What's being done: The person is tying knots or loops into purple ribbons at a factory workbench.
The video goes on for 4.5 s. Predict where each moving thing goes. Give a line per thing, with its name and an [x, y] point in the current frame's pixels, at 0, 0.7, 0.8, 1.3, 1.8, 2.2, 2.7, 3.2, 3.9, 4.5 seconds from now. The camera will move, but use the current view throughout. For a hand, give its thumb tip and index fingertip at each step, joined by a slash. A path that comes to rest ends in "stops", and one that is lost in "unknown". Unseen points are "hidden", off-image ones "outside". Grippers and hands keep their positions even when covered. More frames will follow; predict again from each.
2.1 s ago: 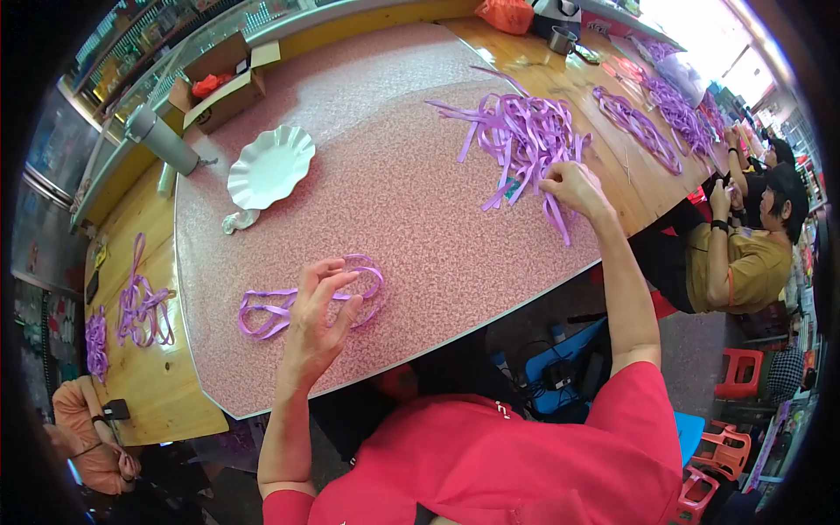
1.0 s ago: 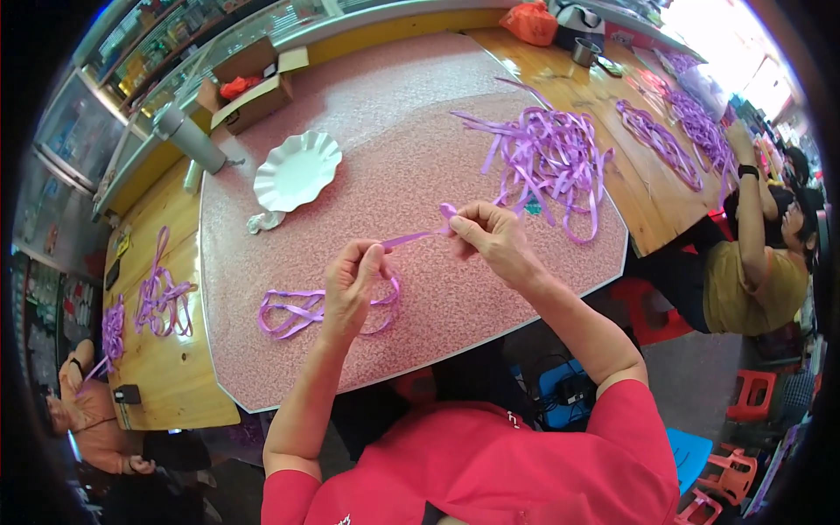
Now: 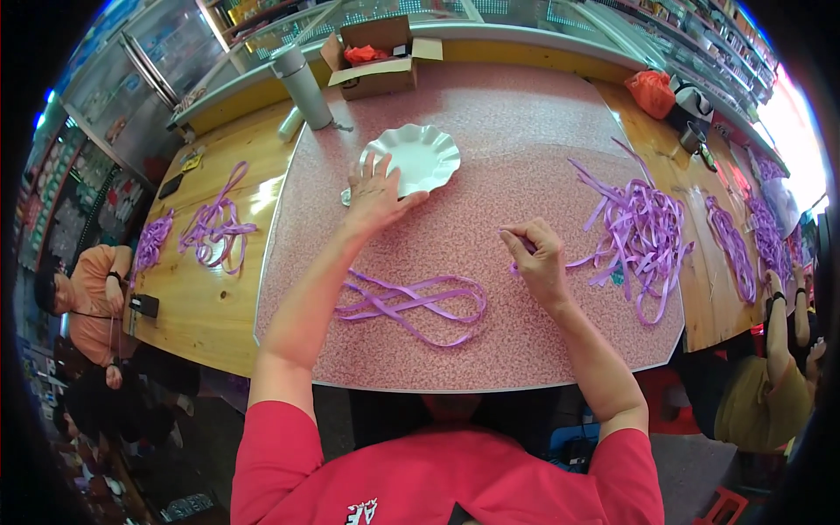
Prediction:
purple ribbon: [528, 259] [522, 289] [522, 290] [526, 262] [518, 264] [523, 263] [513, 278] [514, 281] [525, 272] [533, 265]
left hand: [423, 195]/[397, 171] [497, 246]/[499, 234] [493, 246]/[494, 236] [488, 240]/[484, 245] [489, 248]/[482, 260] [492, 253]/[483, 249] [486, 253]/[480, 248] [482, 248]/[480, 242] [474, 247]/[473, 244] [487, 246]/[488, 239]
right hand: [506, 234]/[507, 230] [507, 236]/[502, 244] [505, 237]/[501, 245] [494, 248]/[497, 246] [494, 255]/[495, 248] [494, 251]/[495, 251] [494, 250]/[495, 250] [493, 252]/[491, 251] [504, 244]/[500, 240] [502, 239]/[498, 246]

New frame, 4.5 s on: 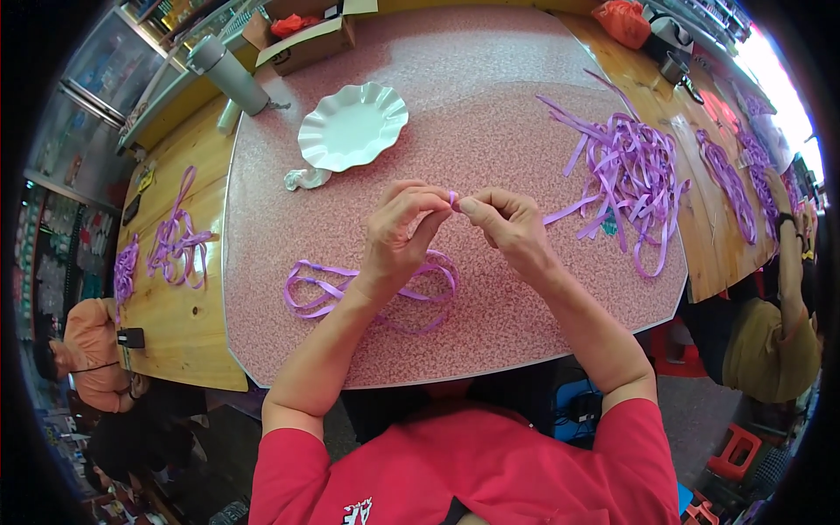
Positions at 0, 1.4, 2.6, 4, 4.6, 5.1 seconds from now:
purple ribbon: [505, 228] [487, 231] [489, 221] [477, 224] stops
left hand: [447, 213]/[446, 206] [429, 203]/[445, 203] [444, 206]/[425, 190] [448, 213]/[443, 205] [445, 213]/[437, 200] [450, 219]/[441, 208]
right hand: [464, 203]/[461, 211] [458, 221]/[453, 212] [460, 207]/[459, 206] stops

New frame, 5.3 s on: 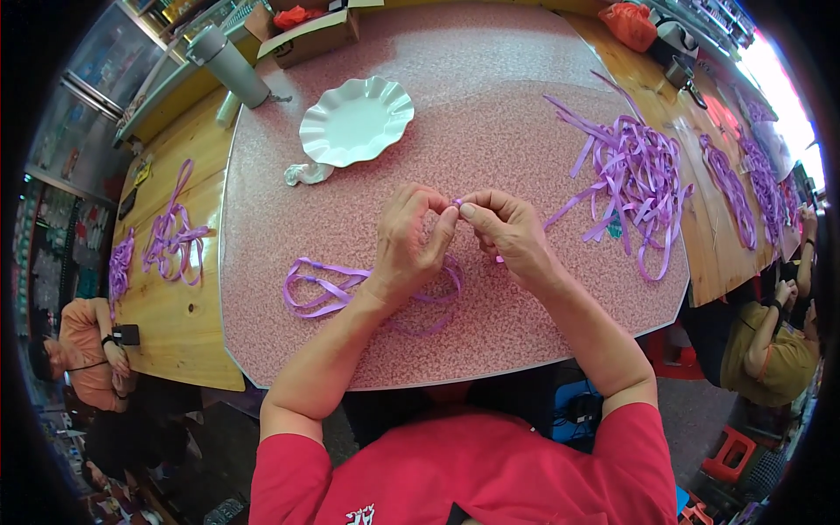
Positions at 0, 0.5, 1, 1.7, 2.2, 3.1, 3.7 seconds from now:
purple ribbon: [499, 256] [493, 224] [494, 219] [497, 218] [498, 224] [492, 229] [492, 222]
right hand: [465, 205]/[458, 208] [464, 217]/[461, 211] stops

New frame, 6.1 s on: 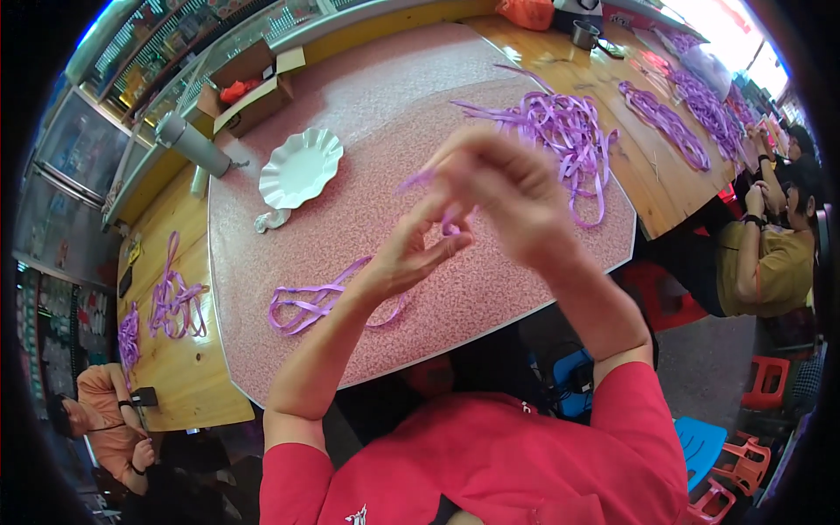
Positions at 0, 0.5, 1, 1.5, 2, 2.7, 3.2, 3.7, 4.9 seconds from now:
purple ribbon: [449, 217] [472, 223] [442, 205] [404, 231] [403, 257] [390, 261] [397, 263] [412, 260] [453, 238]
left hand: [468, 245]/[467, 202] [377, 264]/[380, 257] [312, 259]/[319, 258] [332, 257]/[342, 259] [340, 269]/[353, 274] [343, 271]/[350, 276] [350, 273]/[360, 277] [368, 279]/[361, 268] [358, 259]/[351, 257]
right hand: [448, 171]/[428, 168] [635, 131]/[623, 124] [615, 121]/[609, 124] [518, 145]/[519, 113] [373, 267]/[369, 258] [369, 276]/[364, 258] [372, 271]/[365, 262] [382, 269]/[378, 262] [369, 253]/[376, 251]

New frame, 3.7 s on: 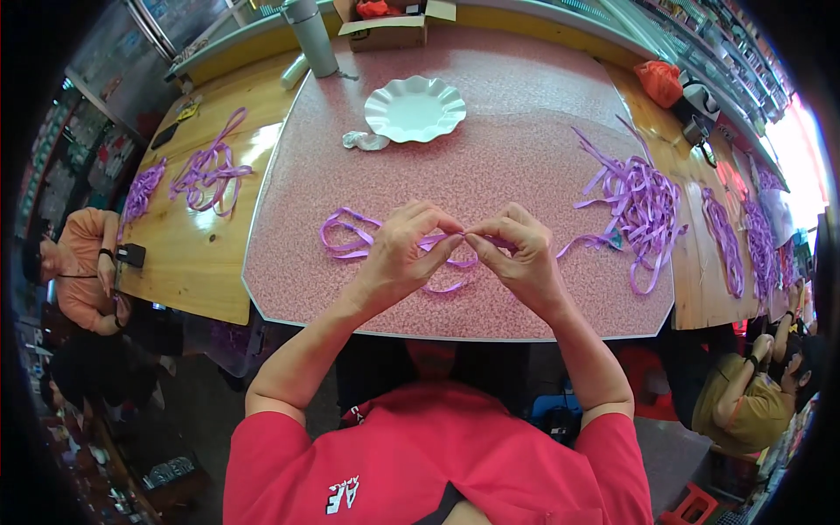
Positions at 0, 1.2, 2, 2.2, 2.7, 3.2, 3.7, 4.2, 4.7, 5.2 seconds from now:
purple ribbon: [507, 245] [559, 246] [559, 255] [564, 258] [566, 253] [570, 250] [517, 278] [519, 268] [516, 276] [516, 279]
left hand: [457, 242]/[456, 230] [466, 220]/[462, 215] [464, 219]/[466, 221] [463, 218]/[470, 220] [474, 223]/[472, 217] [482, 226]/[477, 223] [480, 203]/[480, 204] [476, 175]/[473, 173] [473, 182]/[468, 176] [478, 183]/[483, 173]
right hand: [474, 240]/[474, 232] [479, 220]/[482, 222] [486, 223]/[486, 217] [484, 239]/[485, 226] [487, 232]/[487, 221] [495, 225]/[495, 225] [492, 204]/[488, 209] [491, 172]/[483, 175] [491, 178]/[487, 185] [496, 179]/[493, 190]

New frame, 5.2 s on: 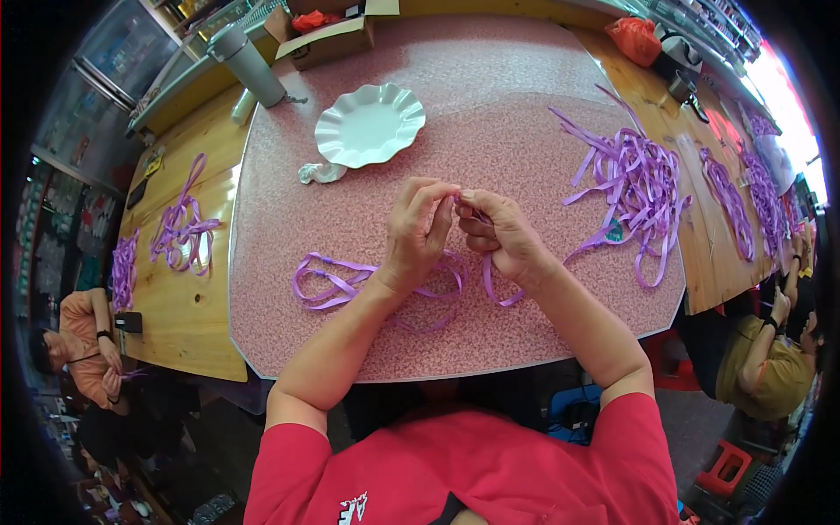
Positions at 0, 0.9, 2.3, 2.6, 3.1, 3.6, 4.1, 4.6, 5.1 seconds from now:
purple ribbon: [508, 302] [522, 293] [523, 306] [523, 305] [526, 305] [525, 307] [525, 308] [526, 304] [532, 289]
left hand: [449, 200]/[452, 188] [447, 207]/[444, 200] [451, 213]/[445, 208] [450, 215]/[444, 211] [449, 218]/[444, 214] [452, 215]/[445, 213] [456, 214]/[457, 203] [450, 212]/[448, 207] [450, 214]/[441, 229]
right hand: [469, 191]/[468, 204] [458, 196]/[456, 198] [464, 210]/[461, 207] [461, 211]/[458, 206] [462, 214]/[461, 211] [463, 211]/[459, 208] [464, 209]/[463, 212] [458, 206]/[458, 214] [463, 196]/[469, 198]

